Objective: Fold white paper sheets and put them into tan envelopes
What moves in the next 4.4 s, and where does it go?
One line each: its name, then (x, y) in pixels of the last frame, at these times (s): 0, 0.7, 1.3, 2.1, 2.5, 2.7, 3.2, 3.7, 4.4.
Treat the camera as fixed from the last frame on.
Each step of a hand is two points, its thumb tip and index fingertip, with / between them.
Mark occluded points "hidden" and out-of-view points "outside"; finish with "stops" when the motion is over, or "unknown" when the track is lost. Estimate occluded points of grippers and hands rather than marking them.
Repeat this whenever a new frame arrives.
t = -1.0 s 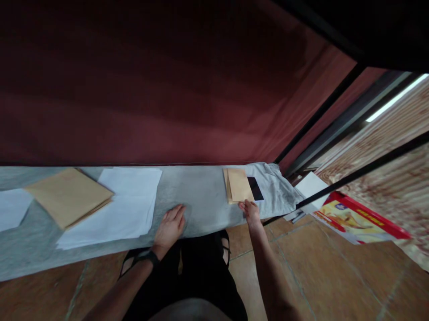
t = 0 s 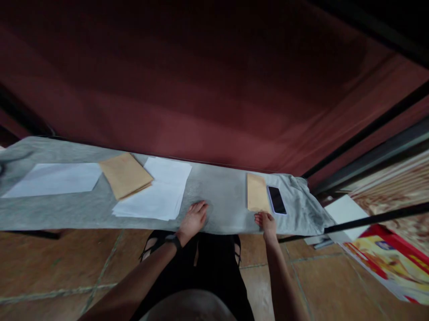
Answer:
white paper sheet: (158, 188) (160, 189) (172, 197) (188, 206) (186, 205) (193, 203) (211, 201) stops
left hand: (204, 213)/(209, 208) (181, 209)/(174, 202) unknown
right hand: (260, 210)/(260, 215) (253, 217)/(250, 214) (234, 214)/(231, 213) (210, 212)/(210, 212) (207, 211)/(207, 207) (214, 210)/(212, 204) (230, 210)/(228, 204) (228, 205)/(228, 198) (220, 195)/(224, 187)

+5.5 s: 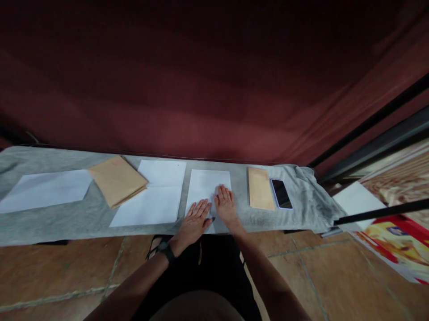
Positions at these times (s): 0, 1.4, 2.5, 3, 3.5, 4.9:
left hand: (210, 219)/(211, 206) (190, 207)/(192, 206) (205, 203)/(207, 192) (204, 198)/(201, 186) (203, 197)/(198, 186) (214, 196)/(211, 185)
right hand: (215, 199)/(217, 189) (230, 211)/(228, 209) (221, 200)/(220, 192) (215, 196)/(219, 186) (217, 193)/(220, 185) (224, 196)/(229, 186)

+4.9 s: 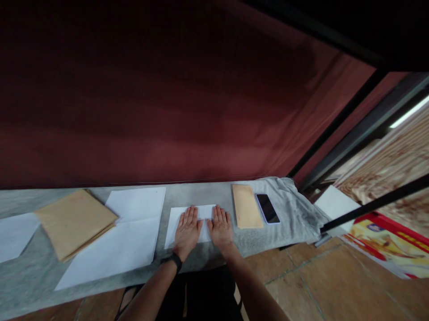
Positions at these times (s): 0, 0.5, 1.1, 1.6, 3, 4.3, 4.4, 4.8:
white paper sheet: (192, 226) (195, 224) (195, 223) (195, 224) (195, 223) (195, 225) (197, 224) (198, 218)
left hand: (200, 222)/(196, 210) (188, 235)/(185, 221) (188, 249)/(186, 231) (206, 240)/(205, 224) (192, 228)/(189, 214) (209, 240)/(203, 224) (206, 232)/(203, 221) (190, 225)/(194, 222)
right hand: (210, 220)/(215, 209) (210, 221)/(215, 208) (196, 247)/(202, 230) (209, 246)/(214, 230) (206, 221)/(214, 209) unknown

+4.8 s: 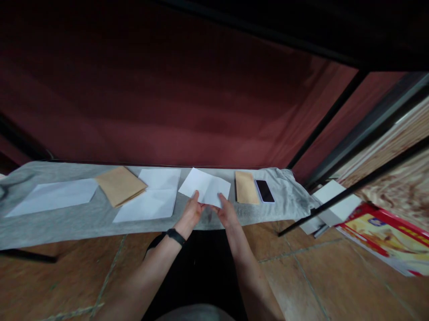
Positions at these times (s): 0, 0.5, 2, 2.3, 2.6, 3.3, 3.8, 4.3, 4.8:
white paper sheet: (205, 187) (205, 193) (207, 198) stops
left hand: (199, 191)/(202, 190) (198, 201)/(197, 205) (199, 199)/(195, 190) (196, 202)/(192, 192) (205, 213)/(206, 202) (207, 217)/(204, 204) (202, 217)/(195, 203) (199, 217)/(193, 204) (213, 204)/(213, 196)
right hand: (220, 195)/(218, 195) (218, 197)/(217, 195) (214, 197)/(219, 189) (216, 199)/(222, 190) (216, 199)/(219, 191) (212, 215)/(217, 203) (220, 215)/(225, 205) (207, 213)/(209, 202) (208, 214)/(209, 204)

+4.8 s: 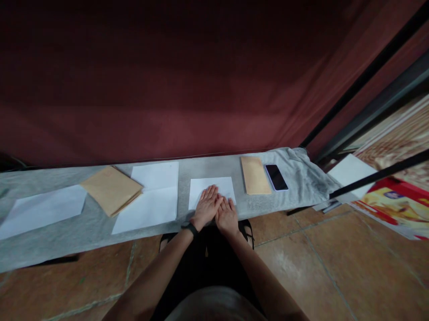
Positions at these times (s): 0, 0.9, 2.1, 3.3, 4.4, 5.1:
left hand: (219, 200)/(218, 189) (208, 195)/(206, 183) (214, 193)/(213, 183) (205, 193)/(199, 183) (203, 194)/(200, 183) (220, 192)/(215, 182)
right hand: (215, 210)/(215, 199) (211, 196)/(210, 189) (220, 192)/(224, 182) (219, 191)/(222, 181) (221, 196)/(226, 185) (224, 196)/(228, 186)

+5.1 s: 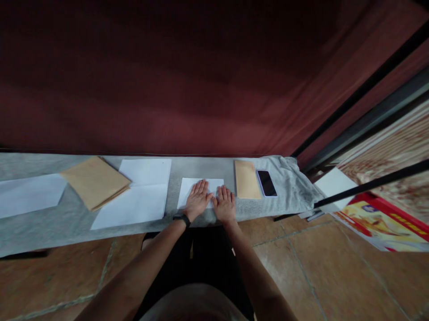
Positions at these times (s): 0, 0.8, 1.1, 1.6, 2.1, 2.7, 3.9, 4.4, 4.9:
white paper sheet: (202, 192) (202, 193) (203, 192) (202, 192) (202, 193) (202, 193) (198, 200) stops
left hand: (211, 194)/(207, 183) (191, 200)/(187, 188) (194, 207)/(192, 195) (200, 216)/(200, 202) (198, 218)/(193, 203) (198, 218)/(194, 203) (201, 211)/(204, 201) (202, 197)/(203, 186) (207, 198)/(209, 188)
right hand: (215, 198)/(220, 188) (215, 198)/(220, 188) (215, 198)/(220, 188) (205, 213)/(206, 200) (218, 212)/(222, 200) (223, 200)/(224, 200) (214, 222)/(204, 212) (212, 223)/(204, 211) (210, 223)/(204, 211)

